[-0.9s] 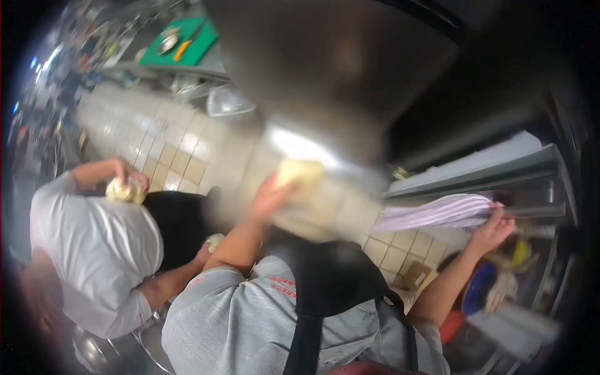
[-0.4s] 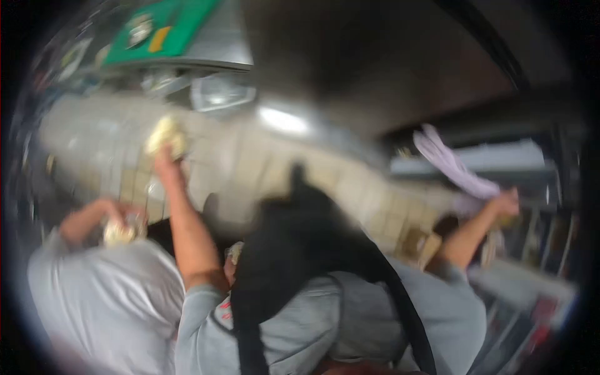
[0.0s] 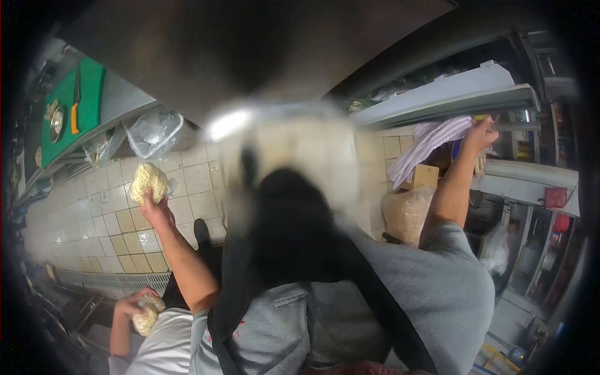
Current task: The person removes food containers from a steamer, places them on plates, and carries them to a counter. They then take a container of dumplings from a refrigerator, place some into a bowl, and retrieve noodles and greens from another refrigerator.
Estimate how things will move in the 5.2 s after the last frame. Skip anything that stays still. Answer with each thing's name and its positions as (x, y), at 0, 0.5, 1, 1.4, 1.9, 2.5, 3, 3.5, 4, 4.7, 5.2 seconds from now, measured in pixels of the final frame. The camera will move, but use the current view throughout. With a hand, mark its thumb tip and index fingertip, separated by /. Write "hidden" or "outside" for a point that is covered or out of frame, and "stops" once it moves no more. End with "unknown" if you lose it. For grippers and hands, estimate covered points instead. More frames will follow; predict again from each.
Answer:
bag of yellow noodles: (149, 183) (210, 185) (291, 143) (309, 138) (301, 138) (305, 136) (301, 141) (302, 139) (301, 147) (213, 172) (147, 195)
refrigerator door: (450, 101) (472, 142) (469, 165) (461, 145) (461, 145) (461, 145) (461, 145) (461, 145) (465, 152) (415, 65) hidden
bunch of green onions: hidden (396, 132) (396, 132) (396, 132) (392, 142) (409, 100) (400, 67) (411, 77) (411, 77) hidden hidden
left hand: (147, 188)/(146, 182) (209, 187)/(207, 181) (291, 144)/(287, 140) (309, 139)/(306, 135) (303, 139)/(299, 134) (306, 140)/(303, 135) (301, 142)/(298, 138) (303, 141)/(299, 136) (304, 147)/(301, 142) (226, 198)/(222, 194) (153, 194)/(146, 188)
right hand: (489, 115)/(487, 120) (490, 178)/(487, 175) (389, 196)/(390, 197) (377, 143)/(396, 142) (383, 150)/(384, 150) (412, 113)/(414, 102) (397, 77)/(410, 74) (395, 103)/(410, 101) (388, 174)/(391, 170) (352, 127)/(350, 125) (163, 164)/(166, 159)

